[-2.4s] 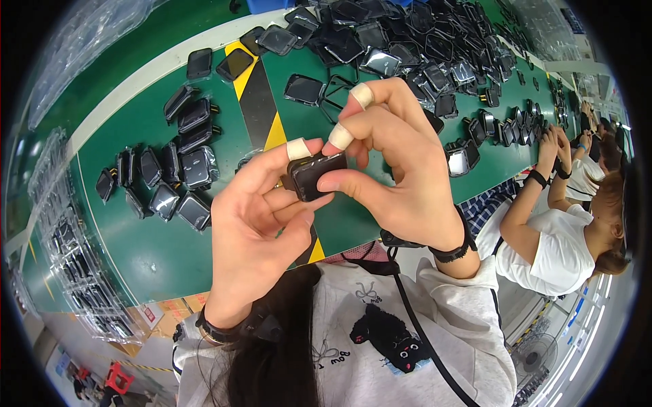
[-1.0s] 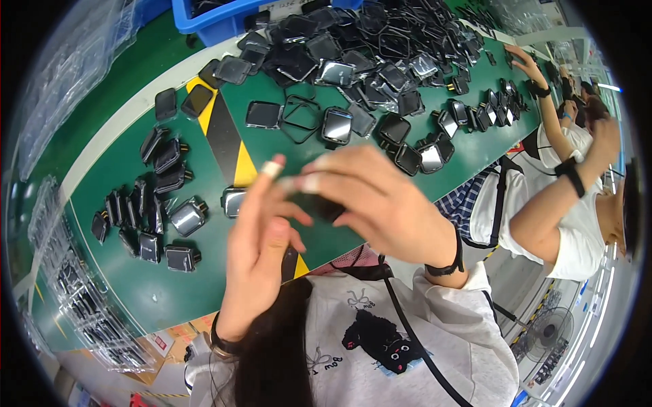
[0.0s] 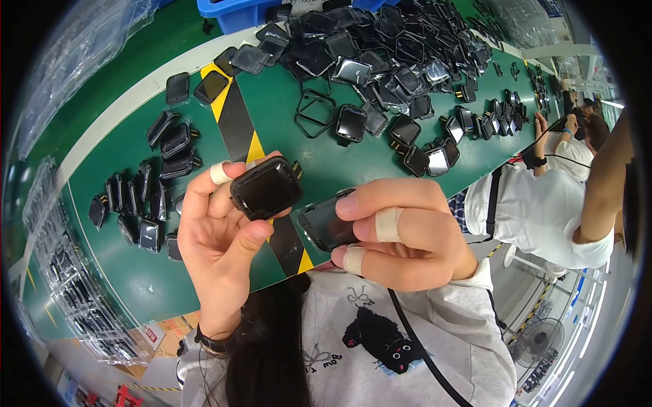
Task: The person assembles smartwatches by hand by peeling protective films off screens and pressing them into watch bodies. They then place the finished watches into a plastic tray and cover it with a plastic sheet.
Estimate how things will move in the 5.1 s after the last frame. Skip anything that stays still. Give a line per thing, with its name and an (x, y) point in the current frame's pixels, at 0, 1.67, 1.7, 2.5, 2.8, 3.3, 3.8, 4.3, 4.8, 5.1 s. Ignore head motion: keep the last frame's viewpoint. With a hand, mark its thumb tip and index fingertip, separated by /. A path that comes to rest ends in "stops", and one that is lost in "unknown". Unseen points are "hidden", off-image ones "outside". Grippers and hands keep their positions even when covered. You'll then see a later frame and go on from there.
black smartwatch body: (267, 187) (310, 207) (309, 205) hidden hidden hidden hidden (262, 184) stops
black smartwatch body: (404, 129) (404, 129) (404, 129) (281, 167) (273, 168) (266, 193) (305, 182) (320, 189) (330, 210) (317, 211)
dark watch screen with film: (328, 222) (317, 203) (317, 201) hidden hidden hidden hidden hidden hidden hidden
dark watch screen with film: (351, 71) (351, 71) (351, 71) (350, 69) (337, 131) (359, 216) (374, 208) (342, 186) (347, 205) (335, 206)
left hand: (270, 222)/(234, 160) (310, 205)/(306, 194) (304, 201)/(300, 191) (271, 176)/(273, 138) (258, 178)/(259, 137) (280, 198)/(271, 155) (306, 191)/(293, 140) (323, 220)/(319, 155) (334, 212)/(322, 186) (321, 213)/(315, 201)
right hand: (333, 236)/(347, 254) (324, 228)/(332, 195) (333, 215)/(342, 184) (355, 69)/(360, 55) (350, 125)/(354, 111) (380, 216)/(404, 227) (385, 204)/(398, 200) (354, 194)/(355, 171) (344, 214)/(355, 192) (332, 229)/(340, 194)

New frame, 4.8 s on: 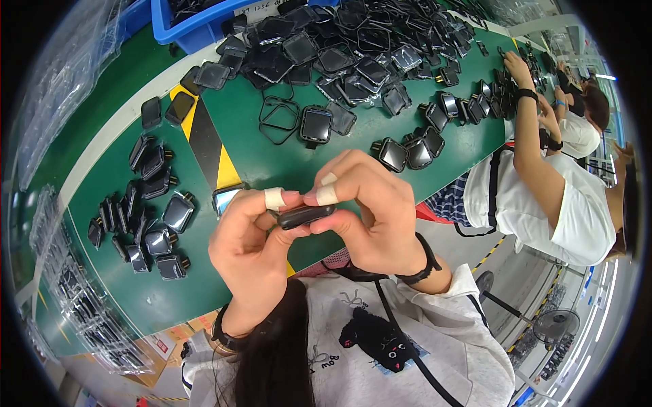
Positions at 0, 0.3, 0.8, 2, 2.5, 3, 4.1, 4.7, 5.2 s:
black smartwatch body: (228, 198) (228, 198) (168, 200) (168, 185) stops
black smartwatch body: (305, 216) (294, 217) (179, 215) stops
black smartwatch body: (315, 124) (315, 124) (306, 135) (260, 193) (266, 200) (285, 197) (289, 229) (246, 204) (246, 204)
black smartwatch body: (391, 155) (391, 155) (391, 155) (391, 155) (391, 155) (391, 155) (391, 155) (369, 159) (184, 193)
dark watch screen with film: (341, 119) (341, 119) hidden (341, 219) (327, 232) (301, 217) (288, 229) hidden hidden
left hand: (301, 220)/(285, 195) (288, 221)/(279, 210) (227, 198)/(211, 169) (252, 204)/(251, 168) (262, 213)/(259, 171) (275, 223)/(277, 169) (284, 230)/(276, 223) (231, 190)/(221, 165) (167, 205)/(173, 165)
right hand: (309, 222)/(315, 199) (300, 237)/(302, 202) (311, 157)/(299, 114) (360, 224)/(366, 228) (346, 228)/(353, 227) (310, 225)/(309, 197) (296, 240)/(301, 213) (364, 183)/(361, 137) (214, 79)/(211, 66)

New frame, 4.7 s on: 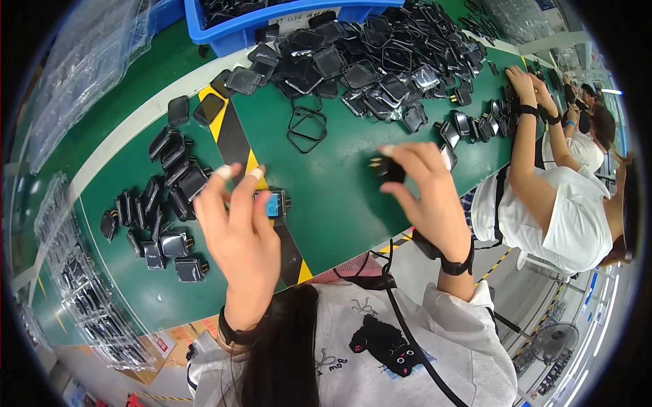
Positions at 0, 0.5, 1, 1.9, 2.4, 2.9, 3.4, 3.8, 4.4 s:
black smartwatch body: (206, 211) (206, 211) (206, 211) (206, 211) (206, 211) (206, 211) (206, 211) (202, 220) (175, 214)
black smartwatch body: (390, 169) (216, 190) (265, 182) (296, 186) (305, 194) (322, 215) (209, 262) (204, 264) hidden
dark watch screen with film: hidden hidden (274, 203) (333, 194) (308, 193) (322, 213) (210, 260) hidden hidden
left hand: (259, 191)/(251, 167) (197, 201)/(203, 162) (244, 204)/(247, 156) (294, 195)/(284, 151) (313, 224)/(300, 161) (316, 220)/(305, 201) (204, 266)/(208, 255) (219, 249)/(190, 248) (202, 235)/(179, 223)
right hand: (384, 191)/(385, 148) (244, 84)/(242, 70) (302, 197)/(293, 171) (337, 204)/(347, 174) (313, 199)/(315, 167) (323, 228)/(332, 202) (293, 259)/(286, 214) (239, 225)/(223, 193) (229, 192)/(185, 182)

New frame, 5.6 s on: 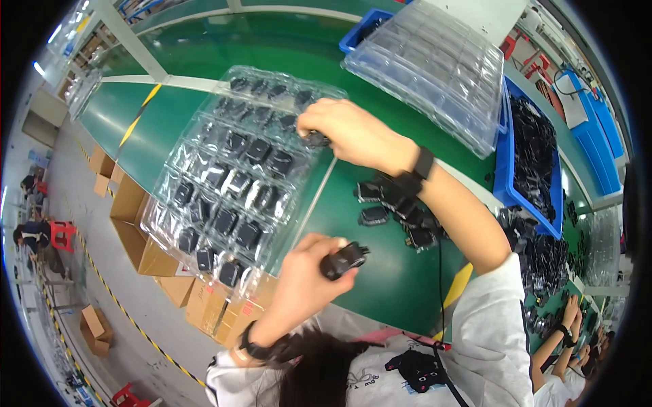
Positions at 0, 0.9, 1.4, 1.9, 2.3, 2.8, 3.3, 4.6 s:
black smartwatch body: (343, 260) (243, 116) hidden hidden hidden hidden hidden hidden
black smartwatch body: (369, 190) (369, 190) (365, 202) (361, 213) hidden hidden hidden hidden
black smartwatch body: (374, 216) (374, 216) (374, 216) (374, 216) (374, 216) (374, 216) (320, 233) (363, 194)
left hand: (343, 268)/(334, 242) (248, 128)/(247, 105) (218, 104)/(223, 83) (237, 106)/(238, 86) (186, 91)/(197, 82) (265, 318)/(263, 282) (329, 248)/(328, 218) (351, 193)/(337, 185)
right hand: (328, 144)/(311, 135) (277, 105)/(253, 95) (354, 224)/(333, 181) (356, 240)/(358, 217) (248, 173)/(242, 154) (196, 135)/(187, 133) (358, 158)/(361, 136) (443, 212)/(435, 195)

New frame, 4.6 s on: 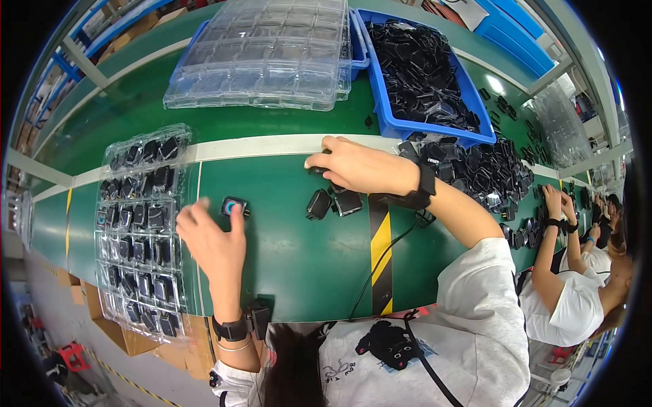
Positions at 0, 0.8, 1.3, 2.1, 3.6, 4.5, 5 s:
left hand: (230, 210)/(213, 209) (324, 213)/(317, 194) (123, 245)/(108, 233) (101, 225)/(97, 221) (294, 295)/(277, 276) (118, 302)/(102, 294) (131, 298)/(113, 288)
right hand: (335, 181)/(317, 168) (372, 217)/(351, 207) (388, 246)/(370, 232) (392, 265)/(380, 249) (375, 245)/(359, 226) (113, 169)/(100, 173) (112, 272)/(100, 271)

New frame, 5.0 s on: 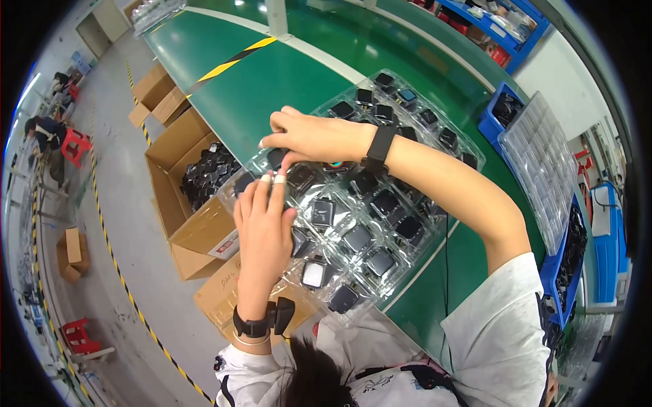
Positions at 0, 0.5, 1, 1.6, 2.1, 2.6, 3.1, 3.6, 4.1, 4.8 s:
clear plastic tray sheet: hidden (544, 162) (545, 152) (592, 159) (413, 136) (365, 186) (366, 177) (479, 210) stops
bunch of black smartwatch bodies: hidden hidden hidden hidden hidden hidden hidden (516, 389) (522, 384) (511, 371)
bunch of black smartwatch bodies: hidden hidden hidden hidden hidden hidden hidden (531, 398) (527, 395) (518, 389)
left hand: (286, 214)/(278, 184) (281, 196)/(276, 167) (533, 222)/(522, 200) (536, 184)/(529, 181) (385, 299)/(382, 291) (256, 218)/(229, 197) (239, 214)/(230, 194) (314, 247)/(306, 215) (510, 391)/(527, 376) (494, 384)/(512, 378)
right hand: (288, 167)/(271, 149) (523, 191)/(531, 187) (553, 178)/(553, 176) (603, 185)/(608, 176) (336, 176)/(340, 169) (316, 317)/(295, 286) (310, 320)/(291, 280) (445, 355)/(466, 338) (515, 389)/(527, 388) (507, 383)/(521, 379)

